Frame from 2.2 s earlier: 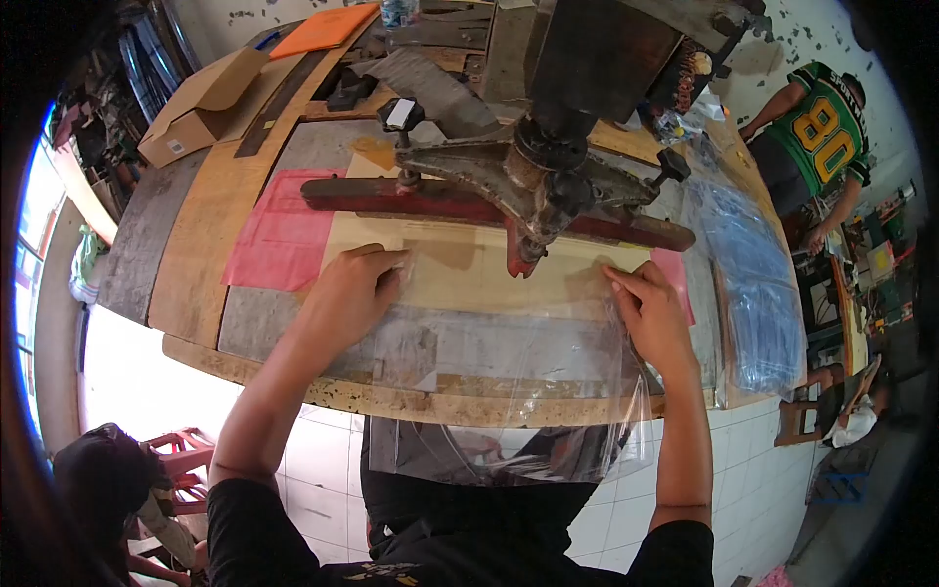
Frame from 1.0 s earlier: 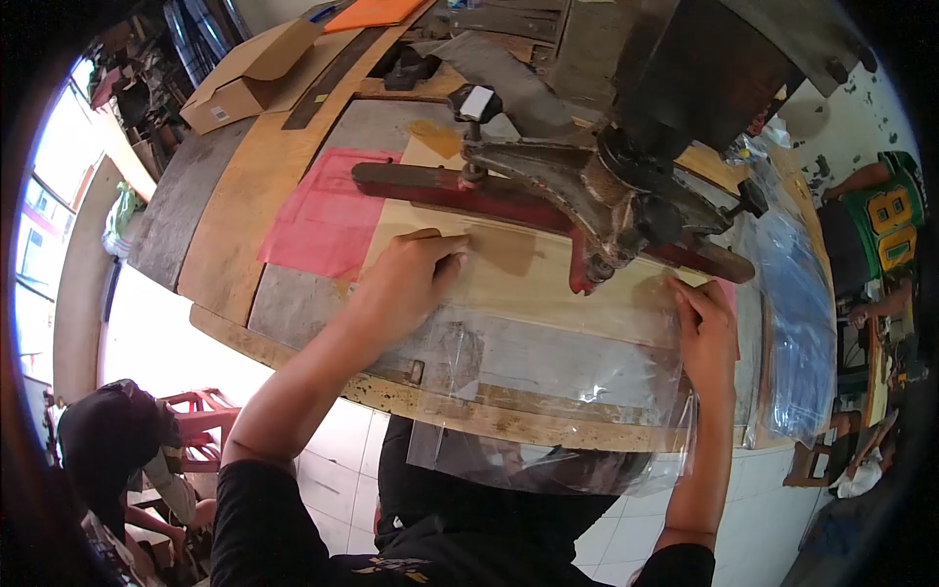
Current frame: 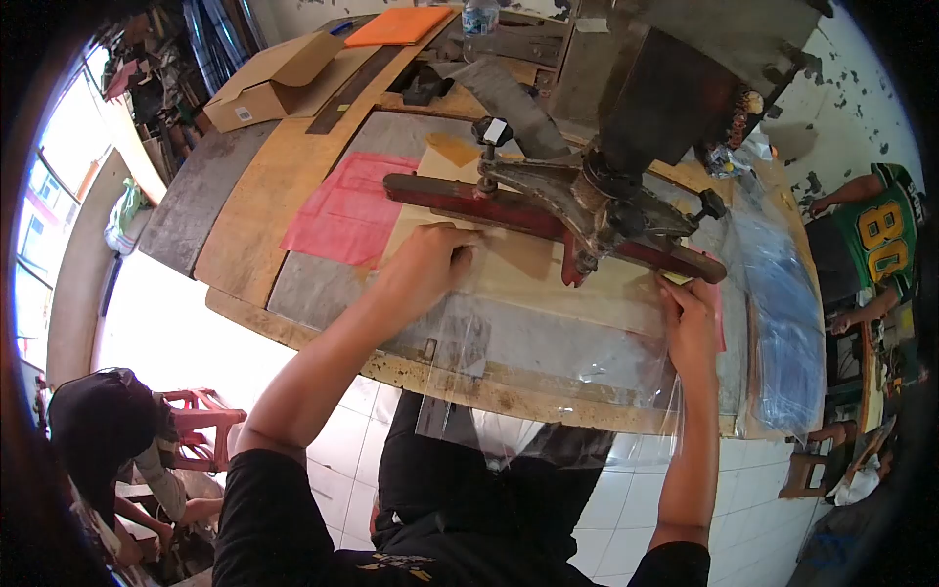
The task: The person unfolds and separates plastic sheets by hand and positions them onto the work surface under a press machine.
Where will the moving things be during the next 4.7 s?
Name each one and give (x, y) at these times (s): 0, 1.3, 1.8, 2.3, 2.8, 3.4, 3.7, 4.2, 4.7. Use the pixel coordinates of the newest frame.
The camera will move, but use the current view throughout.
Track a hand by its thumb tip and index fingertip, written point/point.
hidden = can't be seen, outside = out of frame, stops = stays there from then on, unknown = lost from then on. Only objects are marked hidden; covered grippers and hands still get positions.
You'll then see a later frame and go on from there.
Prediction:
clear plastic sheet: (558, 352) (554, 380) (552, 379) (551, 379) (552, 379) (553, 379) (552, 380) (553, 368) (558, 422)
left hand: (469, 252)/(479, 238) (436, 324)/(440, 305) (428, 321)/(428, 314) (429, 322)/(429, 312) (429, 325)/(432, 305) (428, 325)/(432, 307) (426, 327)/(431, 309) (433, 331)/(429, 306) (444, 367)/(436, 340)
right hand: (669, 293)/(663, 275) (698, 364)/(687, 353) (695, 363)/(686, 354) (695, 364)/(687, 354) (698, 364)/(686, 356) (701, 364)/(688, 357) (697, 363)/(686, 357) (677, 309)/(678, 305) (710, 388)/(709, 378)

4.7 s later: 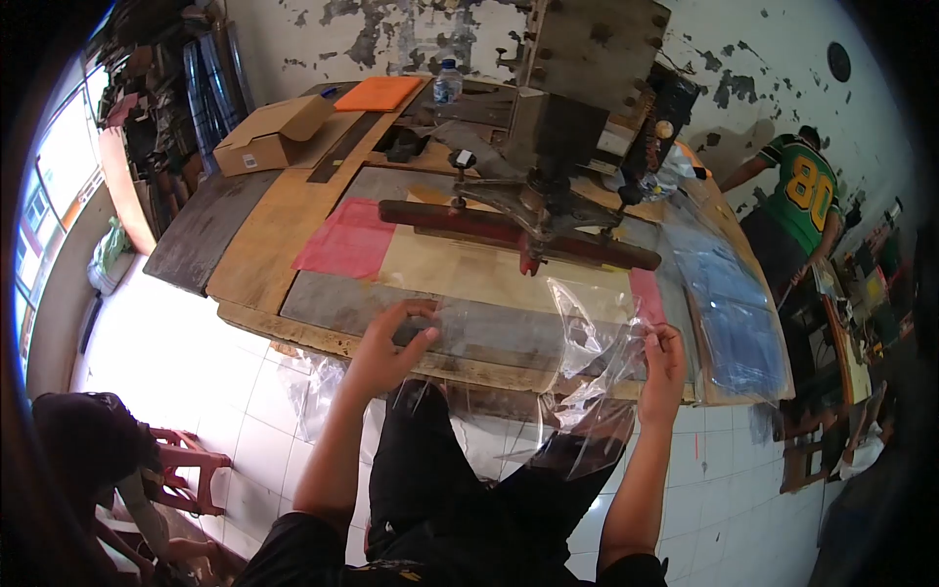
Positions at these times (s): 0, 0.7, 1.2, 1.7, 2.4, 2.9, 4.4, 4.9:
clear plastic sheet: (528, 374) (527, 390) (546, 402) (663, 348) (529, 490) (537, 479) (519, 443) (523, 451)
left hand: (434, 336)/(427, 318) (414, 360)/(417, 332) (411, 345)/(409, 310) (551, 476)/(555, 423) (408, 502)/(458, 491) (432, 448)/(475, 445) (549, 421)/(562, 409) (546, 425)/(558, 408)
right hand: (649, 335)/(648, 330) (678, 352)/(671, 344) (699, 373)/(701, 355) (771, 445)/(784, 423) (626, 558)/(733, 485) (658, 498)/(669, 464) (558, 420)/(571, 391) (567, 413)/(573, 387)

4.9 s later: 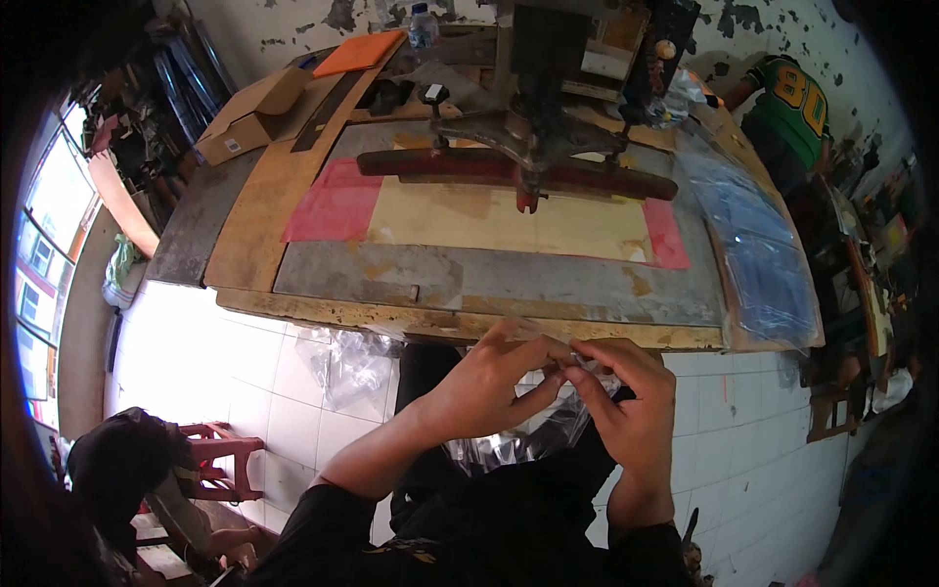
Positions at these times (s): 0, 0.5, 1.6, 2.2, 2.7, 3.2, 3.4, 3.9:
clear plastic sheet: (525, 418) (531, 418) (528, 404) (550, 372) (561, 364) (526, 357) (522, 351) (537, 355)
left hand: (553, 386)/(565, 366) (555, 381)/(566, 352) (428, 342)/(411, 325) (415, 283)/(417, 270) (440, 296)/(447, 252) (400, 264)/(403, 231) (381, 235)/(386, 228) (384, 219)/(379, 208)
right hand: (573, 373)/(579, 342) (575, 367)/(580, 342) (684, 302)/(677, 296) (715, 275)/(700, 281) (728, 269)/(714, 271) (701, 280)/(693, 267) (695, 281)/(692, 258) (703, 265)/(705, 240)

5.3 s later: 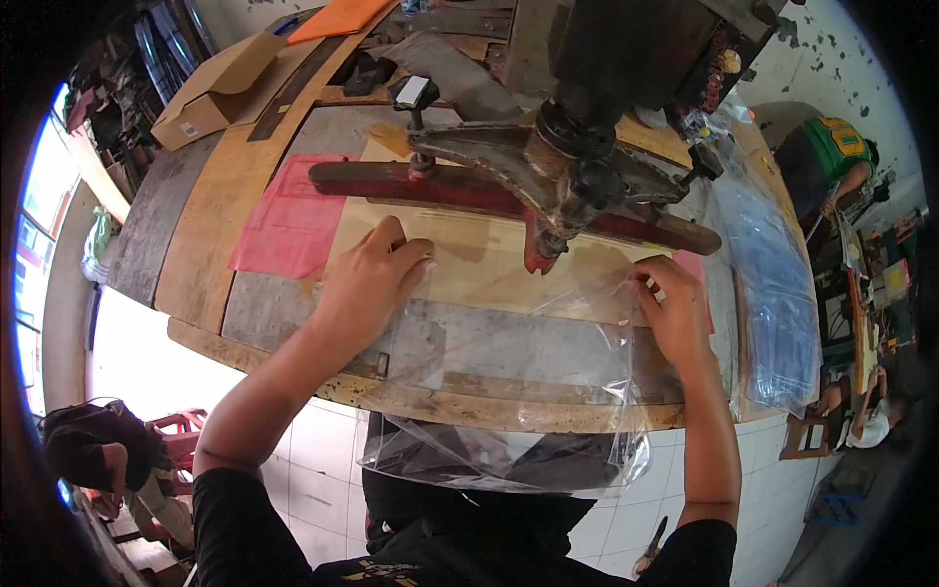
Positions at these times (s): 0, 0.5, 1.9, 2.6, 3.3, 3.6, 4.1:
clear plastic sheet: (514, 374) (518, 380) (535, 354) (513, 355) (519, 357) (517, 355) (514, 370)
left hand: (425, 267)/(424, 253) (432, 294)/(431, 262) (443, 307)/(445, 243) (441, 305)/(438, 240) (441, 305)/(437, 242) (424, 318)/(427, 262) (399, 324)/(412, 294)
right hand: (635, 286)/(637, 274) (632, 299)/(636, 276) (641, 295)/(637, 259) (641, 294)/(634, 258) (643, 292)/(638, 261) (645, 305)/(642, 273) (647, 322)/(645, 297)

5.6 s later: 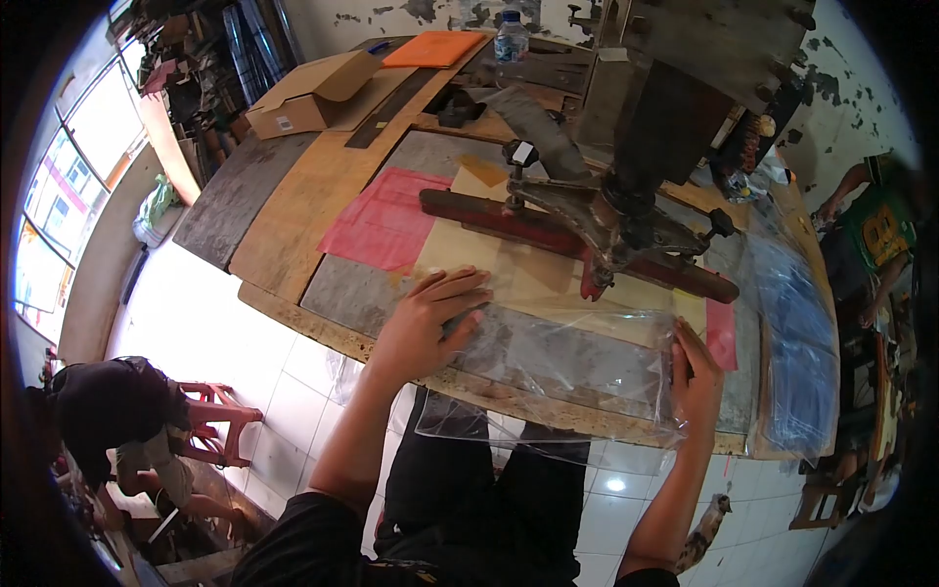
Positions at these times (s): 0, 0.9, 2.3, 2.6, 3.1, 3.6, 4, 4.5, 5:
clear plastic sheet: (560, 374) (561, 373) (580, 442) (571, 465) (529, 448) (540, 453) (548, 447) (573, 468) (598, 490)
left hand: (473, 316)/(487, 295) (474, 317)/(487, 295) (486, 363)/(481, 315) (434, 348)/(440, 320) (352, 371)/(362, 322) (355, 377)/(362, 322) (369, 373)/(369, 310) (443, 395)/(453, 384) (484, 485)/(484, 465)
right hand: (678, 347)/(678, 326) (679, 347)/(678, 325) (703, 413)/(707, 404) (738, 415)/(747, 406) (735, 406)/(753, 383) (729, 406)/(754, 381) (725, 405)/(749, 381) (743, 427)/(763, 409) (766, 448)/(788, 427)

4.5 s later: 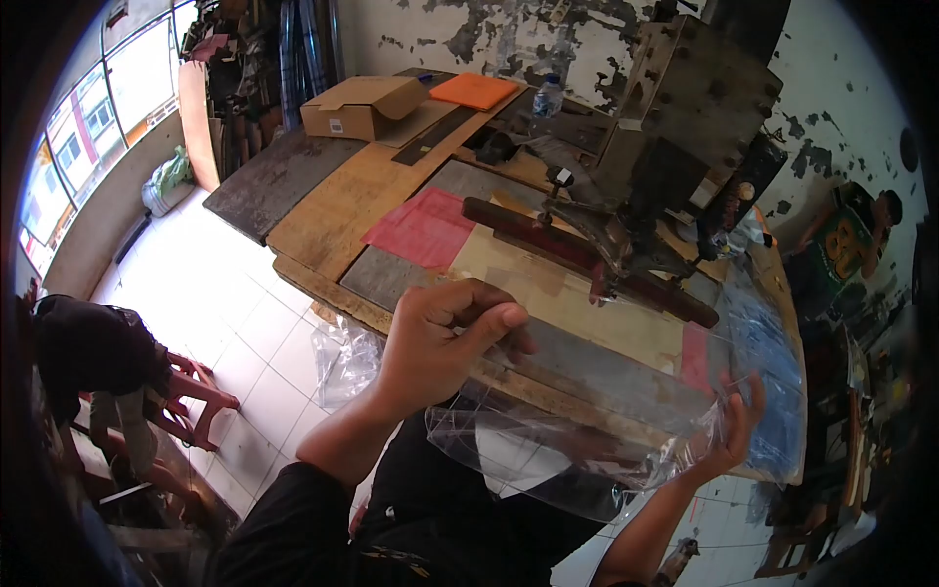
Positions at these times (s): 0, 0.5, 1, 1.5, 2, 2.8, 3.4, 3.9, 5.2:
clear plastic sheet: (587, 411) (607, 428) (613, 421) (612, 413) (611, 418) (612, 393) (588, 425) (594, 426) (559, 405)
left hand: (519, 314)/(520, 315) (551, 368)/(557, 343) (560, 339)/(560, 341) (559, 317)/(554, 336) (564, 319)/(573, 295) (519, 360)/(518, 249) (537, 327)/(532, 305) (527, 324)/(533, 296) (516, 314)/(512, 293)
right hand: (715, 408)/(730, 390) (736, 426)/(753, 408) (736, 434)/(746, 415) (729, 425)/(741, 408) (725, 423)/(737, 403) (732, 420)/(742, 402) (721, 438)/(731, 419) (728, 436)/(736, 416) (674, 389)/(670, 367)

